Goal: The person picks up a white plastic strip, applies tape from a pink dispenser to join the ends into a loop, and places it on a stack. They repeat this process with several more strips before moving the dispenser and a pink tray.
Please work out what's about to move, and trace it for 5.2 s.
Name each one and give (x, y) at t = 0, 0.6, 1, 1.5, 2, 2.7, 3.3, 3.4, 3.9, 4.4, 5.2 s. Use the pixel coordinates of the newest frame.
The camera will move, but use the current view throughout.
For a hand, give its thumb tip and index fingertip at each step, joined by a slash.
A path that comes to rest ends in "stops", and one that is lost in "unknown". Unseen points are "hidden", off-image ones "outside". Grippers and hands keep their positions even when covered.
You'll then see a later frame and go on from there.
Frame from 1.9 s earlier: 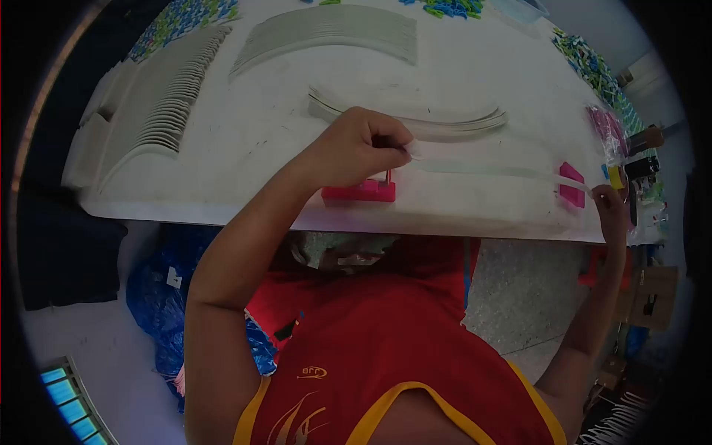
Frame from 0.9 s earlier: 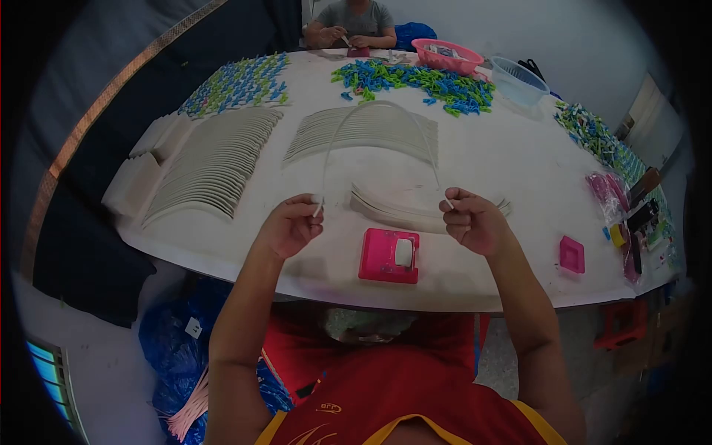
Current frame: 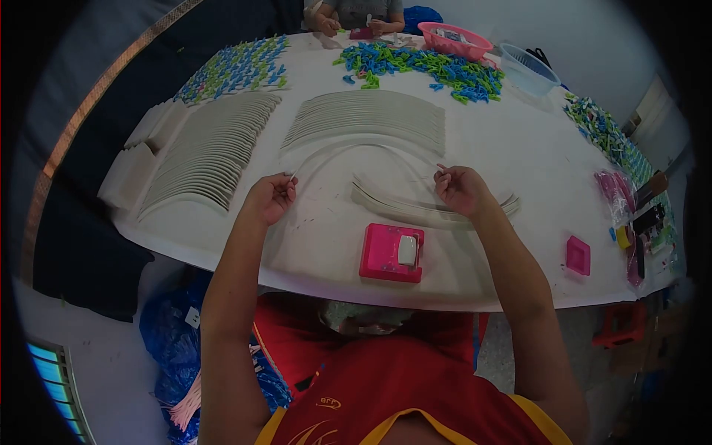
white plastic strip: (365, 140) (358, 139) (361, 133) (360, 132) (360, 132) (361, 132) (362, 131) (362, 132) (362, 133) (362, 134) (378, 132)
left hand: (287, 178)/(289, 176) (273, 168)/(268, 159) (277, 164)/(272, 153) (277, 162)/(272, 152) (276, 159)/(268, 150) (275, 158)/(268, 149) (274, 159)/(266, 149) (275, 158)/(267, 149) (274, 159)/(266, 150) (273, 159)/(267, 152) (405, 171)/(404, 151)
right hand: (443, 171)/(440, 167) (444, 169)/(446, 170) (444, 164)/(447, 162) (443, 161)/(446, 159) (445, 161)/(447, 159) (445, 161)/(447, 159) (446, 159)/(449, 160) (446, 161)/(450, 161) (463, 178)/(471, 181) (486, 218)/(492, 222) (484, 225)/(492, 228)

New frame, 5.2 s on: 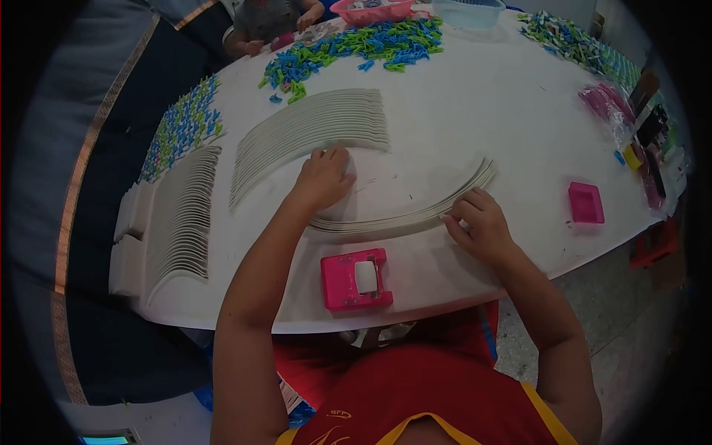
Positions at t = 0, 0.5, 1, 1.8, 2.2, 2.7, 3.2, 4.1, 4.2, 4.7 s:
white plastic strip: hidden hidden hidden hidden hidden hidden (431, 248) (346, 273) (343, 276) (271, 299)
pink dispenser with white roller: (356, 279) (356, 279) (356, 279) (356, 279) (354, 278) (354, 288) (352, 293) (350, 303) stops
bundle of curved white strips: (408, 219) (408, 219) (408, 219) (396, 213) (415, 219) (432, 238) (427, 246) (347, 351) stops
left hand: (349, 180)/(343, 158) (349, 178)/(343, 152) (351, 179)/(343, 151) (336, 307)/(312, 259) (352, 313)/(315, 259) (352, 317)/(319, 268) (350, 316)/(317, 269) (361, 282)/(358, 268) (337, 282)/(333, 277) (338, 298)/(339, 287)
right hand: (450, 216)/(459, 218) (449, 220)/(460, 221) (449, 219)/(460, 220) (435, 226)/(425, 205) (459, 230)/(447, 221) (479, 240)/(470, 228) (477, 242)/(478, 239) (389, 268)/(392, 263) (400, 265)/(404, 257) (373, 284)/(371, 280)

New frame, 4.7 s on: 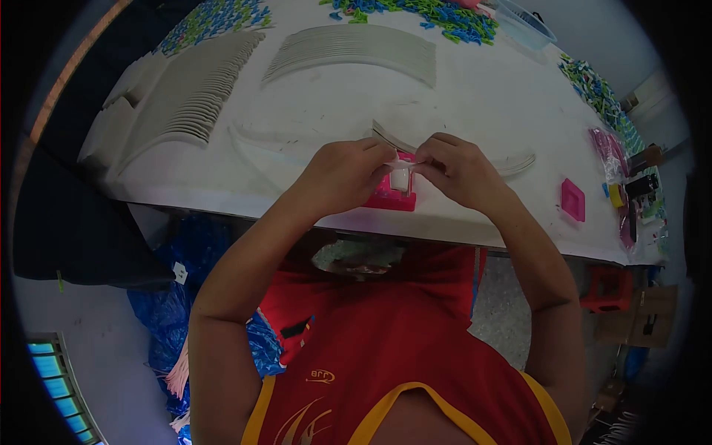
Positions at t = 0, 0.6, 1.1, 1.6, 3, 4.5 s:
white plastic strip: (306, 155) (280, 155) (301, 149) (392, 170) (486, 113) (351, 59)
left hand: (382, 171)/(387, 160) (346, 168)/(359, 164) (367, 174)/(381, 167) (373, 175)/(388, 168) (350, 116)/(356, 103) (270, 114)/(271, 116)
right hand: (422, 166)/(422, 160) (402, 168)/(395, 165) (423, 174)/(416, 170) (499, 186)/(495, 181) (572, 205)/(573, 198) (433, 109)/(427, 101)

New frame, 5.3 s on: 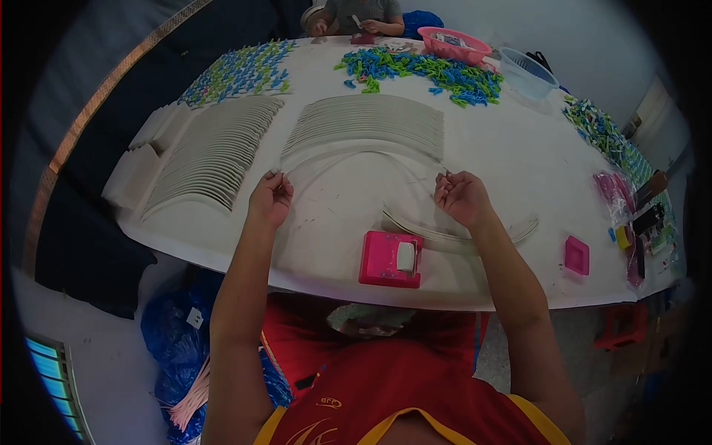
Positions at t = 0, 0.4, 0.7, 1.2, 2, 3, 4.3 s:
left hand: (280, 176)/(279, 171) (278, 174)/(274, 161) (281, 168)/(275, 156) (278, 164)/(270, 155) (276, 162)/(268, 153) (275, 162)/(268, 153) (401, 169)/(402, 155)

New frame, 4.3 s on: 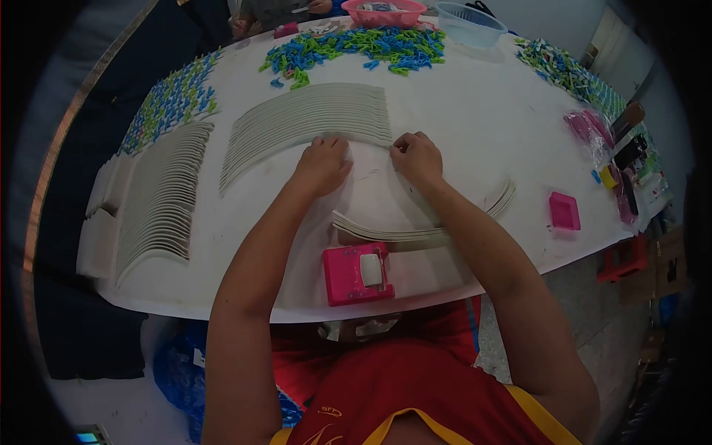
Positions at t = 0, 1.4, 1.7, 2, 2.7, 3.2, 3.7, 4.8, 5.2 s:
white plastic strip: hidden hidden hidden (420, 233) (418, 237) (351, 258) (275, 278) (270, 272) (317, 273)
left hand: (347, 166)/(344, 149) (334, 172)/(328, 153) (302, 186)/(301, 179) (283, 251)/(281, 247) (290, 254)/(285, 247) (335, 274)/(322, 267) (347, 276)/(349, 262) (334, 280)/(347, 274) (340, 280)/(354, 273)
right hand: (396, 149)/(399, 147) (398, 149)/(401, 145) (433, 138)/(440, 150) (457, 226)/(464, 223) (471, 233)/(476, 229) (423, 241)/(426, 233) (392, 265)/(390, 258) (394, 265)/(384, 263) (446, 253)/(439, 251)

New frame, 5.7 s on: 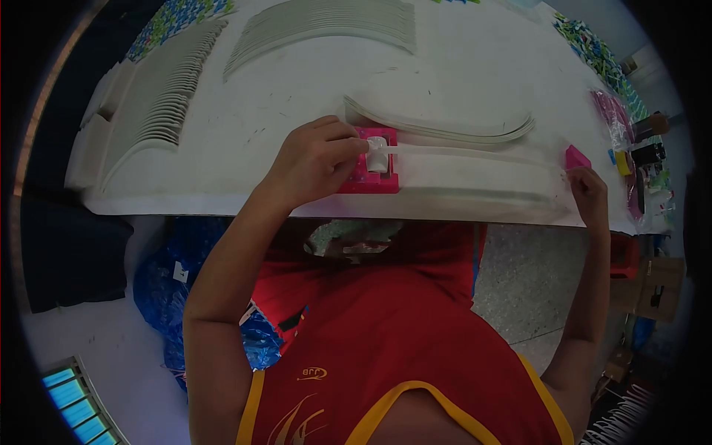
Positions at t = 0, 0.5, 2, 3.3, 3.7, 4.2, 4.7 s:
white plastic strip: (467, 154) (490, 154) outside (311, 45) (312, 38) stops
left hand: (348, 156)/(363, 150) (365, 155)/(375, 150) (261, 116)/(262, 104) (219, 100)/(213, 89) (225, 87)/(216, 78) stops
right hand: (573, 179)/(571, 174) (586, 179)/(584, 174) (429, 94)/(417, 79) (426, 77)/(430, 77) (419, 67)/(422, 64) (416, 62)/(420, 61) (415, 61)/(419, 61)

